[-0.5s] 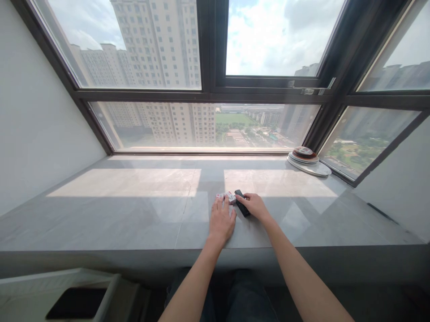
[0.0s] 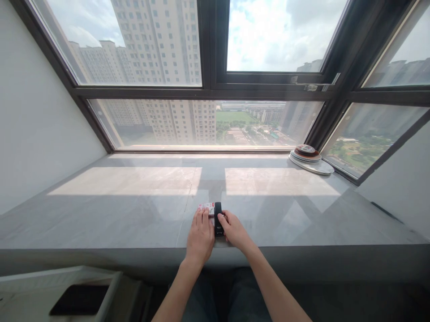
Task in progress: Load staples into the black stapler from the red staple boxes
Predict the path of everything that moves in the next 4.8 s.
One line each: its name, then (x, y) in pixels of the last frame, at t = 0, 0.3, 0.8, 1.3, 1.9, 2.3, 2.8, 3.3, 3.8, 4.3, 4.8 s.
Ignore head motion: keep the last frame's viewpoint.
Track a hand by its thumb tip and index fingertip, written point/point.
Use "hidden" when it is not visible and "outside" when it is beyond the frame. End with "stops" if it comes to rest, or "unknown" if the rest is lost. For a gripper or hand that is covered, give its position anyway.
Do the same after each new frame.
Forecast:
black stapler: (218, 219) (183, 218) (177, 213) stops
red staple box: (203, 208) (170, 209) (159, 207) (164, 207) stops
small white patterned box: (210, 208) (176, 209) (171, 206) stops
left hand: (211, 224)/(215, 210) (175, 221)/(179, 209) (160, 216)/(163, 205) (225, 220)/(220, 202) (224, 220)/(218, 202) (224, 219)/(211, 199) unknown
right hand: (219, 215)/(216, 216) (183, 214)/(182, 215) (197, 206)/(198, 200) (240, 219)/(243, 205) unknown

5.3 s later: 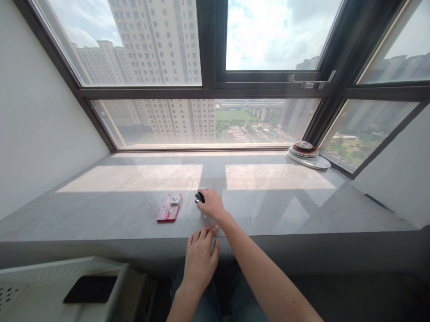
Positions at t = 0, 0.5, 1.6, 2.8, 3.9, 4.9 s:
black stapler: (201, 199) (225, 199) (236, 200) (236, 200) (236, 204) (235, 204)
red staple box: (172, 214) (172, 214) (223, 219) (230, 217) (237, 216) (237, 216)
left hand: (216, 240)/(219, 228) (229, 218)/(227, 207) (223, 224)/(224, 213) (226, 222)/(227, 207) (225, 212)/(222, 207) (224, 213)/(222, 208)
right hand: (201, 202)/(199, 193) (223, 198)/(222, 192) (235, 214)/(235, 219) (238, 211)/(236, 212) (230, 205)/(227, 205) unknown

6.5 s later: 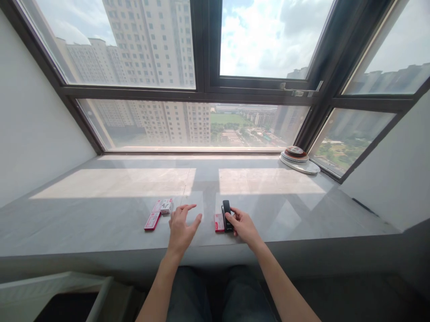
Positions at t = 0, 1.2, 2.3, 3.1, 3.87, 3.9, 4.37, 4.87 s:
black stapler: (227, 216) (228, 216) (228, 215) (225, 214) (225, 216) (225, 216) (251, 209) (284, 200)
red staple box: (219, 223) (219, 223) (221, 226) (218, 228) (218, 230) (218, 230) (247, 222) (281, 213)
red staple box: (152, 221) (152, 221) (221, 222) (218, 223) (218, 225) (218, 226) (247, 218) (281, 209)
red staple box: (158, 207) (158, 207) (220, 217) (218, 217) (218, 219) (218, 219) (246, 213) (281, 205)
small white patterned box: (166, 207) (166, 207) (166, 207) (211, 209) (213, 207) (213, 208) (239, 201) hidden
left hand: (195, 217)/(192, 206) (199, 210)/(201, 198) (227, 231)/(224, 210) (208, 202)/(210, 206) (215, 207)/(214, 207) (215, 206)/(214, 207) (241, 201)/(237, 202) (275, 193)/(270, 194)
right hand: (228, 213)/(227, 208) (229, 213)/(228, 209) (229, 213)/(228, 210) (220, 231)/(223, 218) (221, 236)/(222, 219) (221, 236)/(222, 219) (250, 226)/(250, 220) (284, 216)/(282, 207)

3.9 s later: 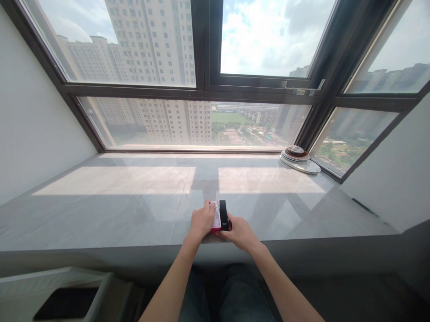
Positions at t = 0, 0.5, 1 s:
black stapler: (224, 216) (250, 209) (283, 200)
red staple box: (216, 229) (245, 222) (280, 213)
red staple box: (216, 224) (245, 217) (280, 208)
red staple box: (216, 218) (245, 212) (280, 204)
small white patterned box: (212, 207) (238, 200) hidden
left hand: (213, 206)/(213, 206) (239, 200)/(236, 202) (274, 193)/(270, 194)
right hand: (219, 235)/(220, 218) (248, 226)/(248, 219) (283, 216)/(281, 207)

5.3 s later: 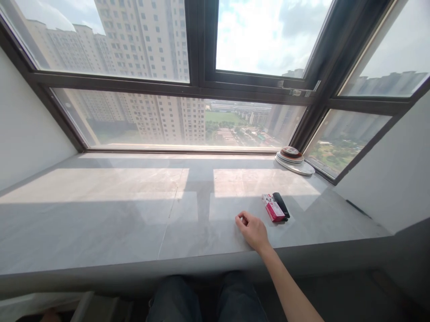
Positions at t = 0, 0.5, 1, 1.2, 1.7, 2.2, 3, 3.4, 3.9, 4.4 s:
black stapler: (282, 206) (282, 206) (282, 206) (282, 206) (282, 206) (282, 206) (282, 206) (277, 207) (214, 215) (232, 221)
red staple box: (274, 216) (274, 216) (274, 216) (274, 216) (274, 216) (274, 216) (274, 216) (274, 216) (202, 225) (194, 226)
red staple box: (275, 212) (275, 212) (275, 212) (275, 212) (275, 212) (275, 212) (275, 212) (275, 212) (202, 221) hidden
red staple box: (276, 208) (276, 208) (276, 208) (276, 208) (276, 208) (276, 208) (276, 208) (276, 208) (202, 217) (174, 214)
small white patterned box: (267, 199) (267, 199) (267, 199) (267, 199) (267, 199) (267, 199) (267, 199) (267, 199) (203, 206) (203, 208)
right hand: (239, 218)/(239, 223) (238, 219)/(239, 223) (238, 220)/(239, 223) (238, 220)/(239, 223) (239, 221)/(239, 223) (240, 220)/(240, 222) (255, 211)/(254, 213) (276, 204)/(275, 211) (216, 213)/(217, 221) (234, 218)/(233, 222)

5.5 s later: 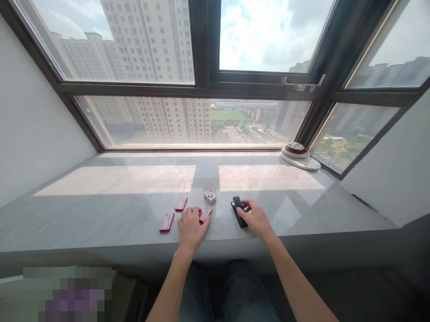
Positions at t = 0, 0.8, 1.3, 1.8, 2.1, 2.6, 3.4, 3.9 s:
black stapler: (240, 211) (229, 208) stops
red staple box: (205, 215) (222, 221) (221, 222) (221, 221) (225, 222) (214, 226) (224, 226) (219, 226)
left hand: (209, 216)/(203, 210) (213, 229)/(214, 217) (216, 228)/(213, 219) (216, 228)/(214, 218) (214, 228)/(212, 220) (213, 231)/(211, 222) (205, 229)/(202, 228) (211, 224)/(212, 219)
right hand: (240, 208)/(240, 203) (250, 200)/(245, 201) (230, 217)/(232, 224) (228, 218)/(229, 222) (232, 218)/(236, 222) (211, 212)/(212, 213) (235, 219)/(236, 222) (241, 215)/(245, 213)

